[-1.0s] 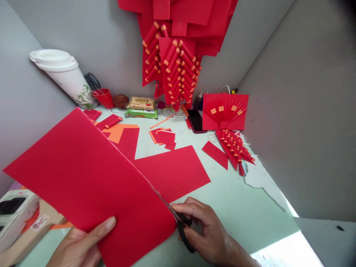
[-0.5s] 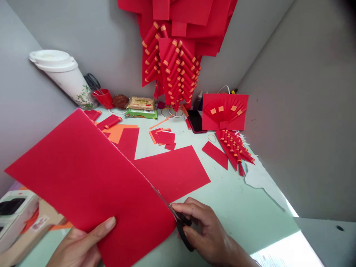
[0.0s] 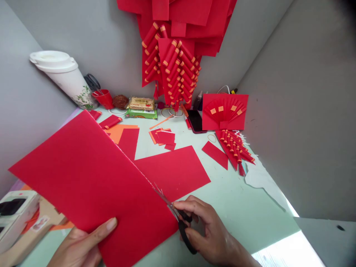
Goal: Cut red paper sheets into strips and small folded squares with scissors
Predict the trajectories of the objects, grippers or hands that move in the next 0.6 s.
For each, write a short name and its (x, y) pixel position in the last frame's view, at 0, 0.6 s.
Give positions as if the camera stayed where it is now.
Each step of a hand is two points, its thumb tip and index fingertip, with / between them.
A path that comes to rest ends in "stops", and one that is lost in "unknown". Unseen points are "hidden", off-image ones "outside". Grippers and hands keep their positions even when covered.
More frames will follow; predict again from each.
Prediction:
left hand: (119, 215)/(114, 194) (120, 223)/(114, 196)

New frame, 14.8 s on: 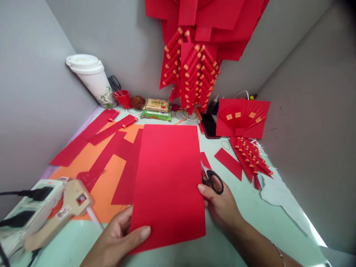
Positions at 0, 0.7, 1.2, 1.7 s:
large red paper sheet: (169, 182) (180, 166) (155, 196) (138, 189)
black-handled scissors: (209, 177) (217, 172) (199, 194) (193, 184)
left hand: (152, 225)/(155, 203) (160, 221)/(159, 208) (147, 201)/(147, 189) (133, 193)/(126, 180)
right hand: (197, 186)/(197, 175) (206, 175)/(210, 162) (189, 205)/(187, 183) (206, 186)/(187, 181)

